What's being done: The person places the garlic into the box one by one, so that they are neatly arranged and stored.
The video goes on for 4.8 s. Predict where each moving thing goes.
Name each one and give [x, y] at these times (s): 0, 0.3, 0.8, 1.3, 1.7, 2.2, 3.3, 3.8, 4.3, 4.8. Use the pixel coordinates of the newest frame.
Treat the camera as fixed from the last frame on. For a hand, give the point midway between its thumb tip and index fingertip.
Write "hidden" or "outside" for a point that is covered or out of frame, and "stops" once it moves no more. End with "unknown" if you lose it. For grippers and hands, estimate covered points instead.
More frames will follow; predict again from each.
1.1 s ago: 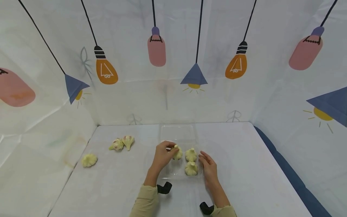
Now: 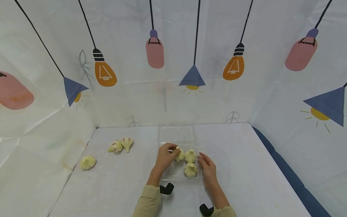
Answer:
left hand: [180, 150] [180, 151] [179, 152] [180, 153] [180, 154] [180, 153] [179, 151] [179, 151] [175, 149] [159, 148]

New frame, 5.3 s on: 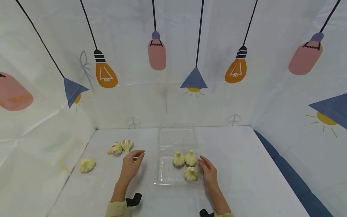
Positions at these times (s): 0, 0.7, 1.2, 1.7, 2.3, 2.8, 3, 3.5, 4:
purple-streaked garlic bulb: [127, 145] [127, 145] [127, 145] [127, 145] [127, 145] [129, 144] [131, 144] [132, 146] [133, 153]
left hand: [143, 154] [129, 155] [125, 155] [124, 155] [126, 154] [126, 152] [126, 152] [124, 151] [127, 149]

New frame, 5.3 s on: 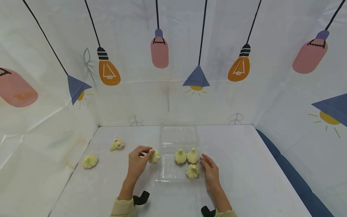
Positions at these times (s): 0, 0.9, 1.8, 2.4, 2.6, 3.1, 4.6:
purple-streaked garlic bulb: [155, 157] [170, 164] [177, 167] [178, 169] [179, 169] [180, 171] [181, 172]
left hand: [152, 152] [172, 159] [179, 163] [181, 164] [181, 165] [184, 167] [184, 169]

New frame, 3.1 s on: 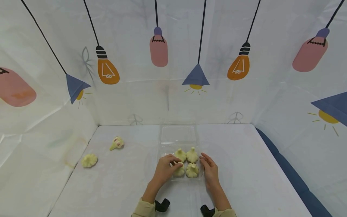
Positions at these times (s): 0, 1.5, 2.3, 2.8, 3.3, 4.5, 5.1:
left hand: [183, 166] [184, 168] [184, 168] [182, 166] [177, 165] [137, 160] [118, 158]

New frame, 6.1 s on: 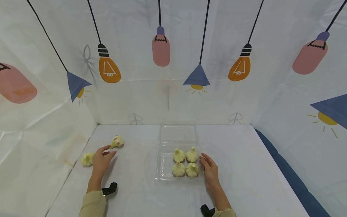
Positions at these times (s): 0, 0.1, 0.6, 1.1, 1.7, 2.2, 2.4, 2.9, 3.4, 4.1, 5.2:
long-stemmed garlic bulb: [118, 142] [118, 142] [118, 142] [118, 142] [119, 141] [126, 140] [128, 145] [139, 147] [148, 147] [158, 148] [166, 152]
left hand: [111, 150] [111, 149] [110, 147] [113, 147] [113, 146] [116, 140] [123, 139] [135, 142] [145, 142] [158, 144] [167, 148]

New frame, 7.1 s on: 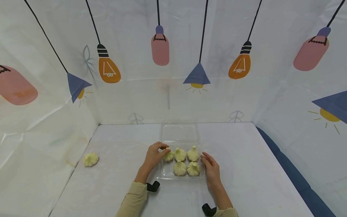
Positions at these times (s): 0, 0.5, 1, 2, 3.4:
left hand: [169, 150] [169, 151] [169, 151] [167, 152] [125, 157]

